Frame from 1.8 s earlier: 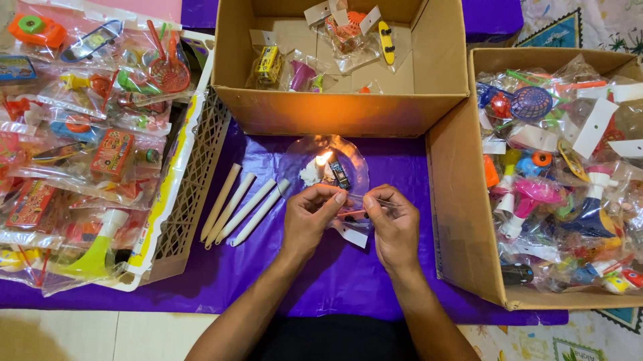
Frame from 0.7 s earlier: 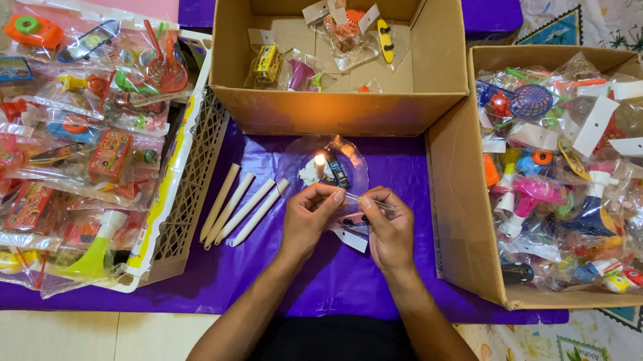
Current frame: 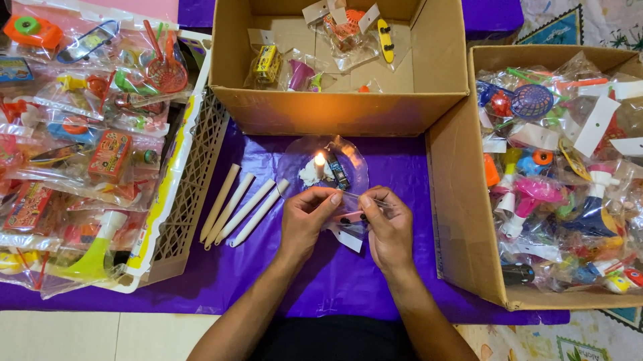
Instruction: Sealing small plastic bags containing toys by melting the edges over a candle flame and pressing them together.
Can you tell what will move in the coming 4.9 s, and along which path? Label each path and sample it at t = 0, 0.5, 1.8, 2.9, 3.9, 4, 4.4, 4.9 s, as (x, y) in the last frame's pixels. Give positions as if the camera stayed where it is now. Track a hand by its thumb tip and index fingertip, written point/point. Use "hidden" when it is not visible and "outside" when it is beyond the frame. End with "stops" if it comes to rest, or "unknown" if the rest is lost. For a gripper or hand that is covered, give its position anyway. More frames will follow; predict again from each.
clear plastic bag with pink toy skateboard: (351, 218) (350, 219) (341, 205) (336, 201) (306, 191) (300, 190) (293, 191) (295, 190)
left hand: (339, 195)/(340, 193) (346, 197)/(344, 192) (327, 171)/(326, 171) (321, 166)/(318, 165) (282, 160)/(281, 161) (278, 161)/(277, 162) (269, 163)/(269, 164) (269, 161)/(269, 163)
right hand: (361, 197)/(360, 201) (364, 194)/(363, 197) (367, 183)/(364, 188) (361, 178)/(361, 183) (326, 166)/(328, 169) (321, 166)/(324, 171) (315, 168)/(316, 171) (315, 169)/(316, 171)

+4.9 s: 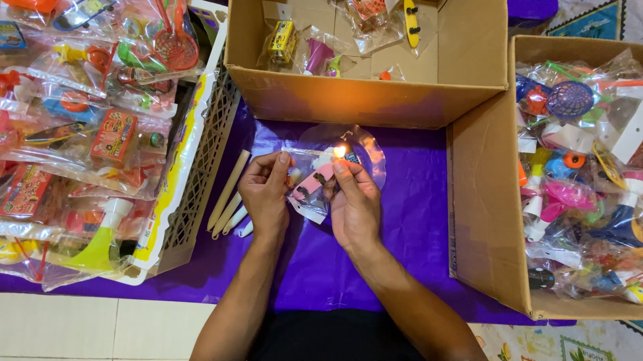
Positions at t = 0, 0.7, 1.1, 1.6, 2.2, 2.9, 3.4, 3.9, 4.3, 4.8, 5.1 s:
clear plastic bag with pink toy skateboard: (312, 183) (334, 186) (343, 188) (352, 195) (373, 209) (374, 217) (379, 216) (371, 223) (361, 221) (367, 213) (362, 210)
left hand: (286, 152)/(285, 153) (312, 152)/(308, 153) (324, 154)/(318, 153) (341, 159)/(332, 155) (365, 186)/(358, 174) (370, 198)/(367, 181) (377, 211)/(373, 183) (371, 197)/(371, 196) (356, 188)/(356, 194) (356, 182)/(355, 179) (354, 177)/(356, 175)
right hand: (336, 163)/(337, 164) (362, 165)/(359, 166) (371, 171)/(368, 172) (382, 181)/(379, 182) (404, 200)/(403, 202) (405, 209)/(405, 209) (398, 206)/(399, 204) (389, 202)/(387, 203) (376, 196)/(374, 197) (390, 186)/(387, 185) (387, 190)/(383, 183)

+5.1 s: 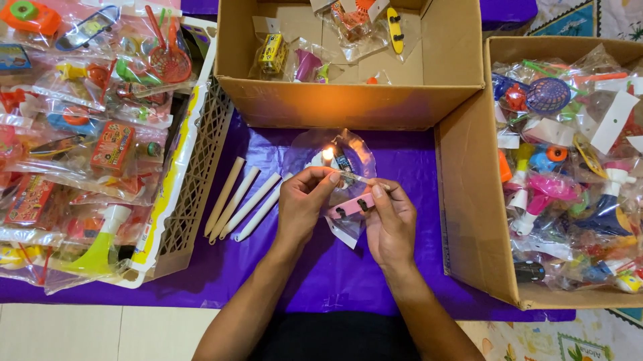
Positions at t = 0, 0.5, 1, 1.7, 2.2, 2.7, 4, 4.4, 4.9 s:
clear plastic bag with pink toy skateboard: (351, 208) (350, 200) (350, 197) (343, 194) (335, 190) (327, 188) (303, 186) (324, 198) (335, 205)
left hand: (341, 175)/(343, 174) (337, 166)/(337, 166) (339, 162)/(337, 164) (330, 159)/(327, 159) (320, 155)/(317, 153) (311, 153)/(309, 153) (277, 156)/(281, 160) (317, 178)/(313, 173) (336, 194)/(332, 183)
right hand: (375, 187)/(371, 182) (379, 182)/(377, 184) (378, 180)/(377, 184) (370, 178)/(369, 181) (361, 173)/(362, 177) (354, 168)/(354, 171) (327, 163)/(329, 165) (345, 189)/(348, 184) (350, 194)/(350, 193)

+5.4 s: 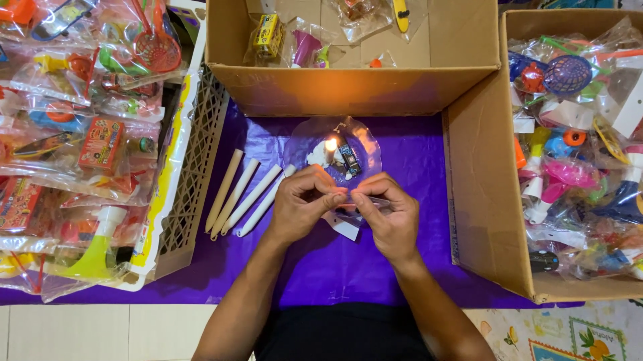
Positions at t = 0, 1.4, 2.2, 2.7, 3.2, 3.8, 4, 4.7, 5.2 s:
clear plastic bag with pink toy skateboard: (347, 209) (353, 219) (355, 213) (352, 203) (338, 195) (322, 186) (318, 186) (313, 189) (306, 183)
left hand: (348, 194)/(342, 191) (339, 180)/(351, 187) (349, 187)/(352, 179) (348, 185)/(353, 181) (333, 171)/(334, 169) (304, 158)/(303, 156) (299, 158)/(299, 155) (294, 157)/(295, 155) (287, 153)/(288, 156)
right hand: (353, 193)/(354, 193) (373, 192)/(363, 187) (386, 187)/(378, 185) (369, 193)/(375, 191) (364, 171)/(362, 171) (343, 157)/(345, 155) (342, 160)/(342, 160) (335, 159)/(336, 160) (327, 154)/(328, 156)

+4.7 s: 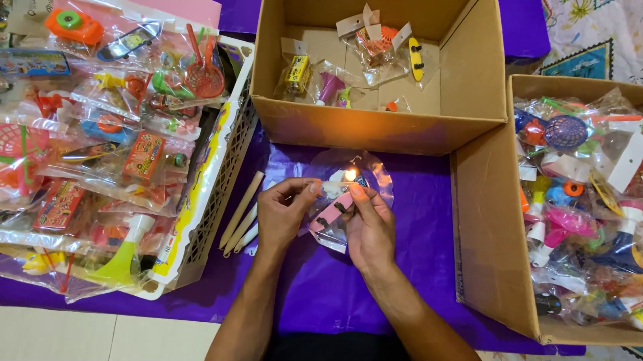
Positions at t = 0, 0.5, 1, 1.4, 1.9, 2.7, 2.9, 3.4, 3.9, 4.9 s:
clear plastic bag with pink toy skateboard: (333, 214) (327, 208) (319, 205) (324, 204) (335, 205) (350, 206) (354, 207) (360, 211) (363, 215) (384, 232)
left hand: (319, 183)/(319, 181) (312, 179)/(312, 181) (307, 176)/(305, 179) (314, 177)/(312, 181) (321, 175)/(320, 179) (339, 177)/(336, 179) (345, 178)/(340, 178) (351, 181)/(345, 178) (356, 184)/(336, 181) (376, 217)/(369, 213)
right hand: (355, 188)/(355, 188) (349, 183)/(349, 184) (340, 181)/(344, 188) (345, 180)/(349, 191) (356, 182)/(360, 191) (373, 185)/(374, 193) (378, 187)/(379, 193) (386, 193)/(385, 198) (392, 199)/(391, 202) (413, 227)/(413, 222)

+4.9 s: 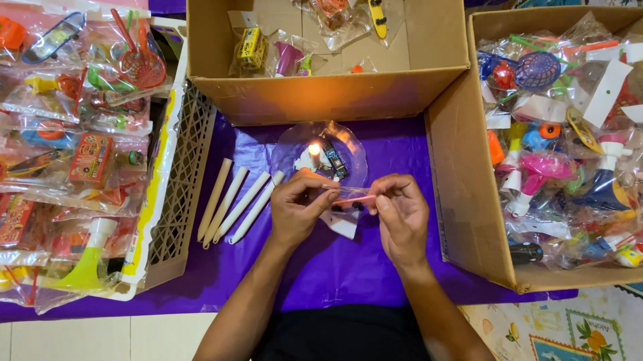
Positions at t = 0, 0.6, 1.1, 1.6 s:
clear plastic bag with pink toy skateboard: (351, 204) (354, 208) (351, 215) (353, 217)
left hand: (341, 189)/(333, 186) (348, 202)/(343, 193) (351, 206)/(351, 200) (350, 207)/(351, 201)
right hand: (378, 194)/(379, 189) (360, 206)/(366, 194) (364, 205)/(358, 204) (365, 205)/(361, 206)

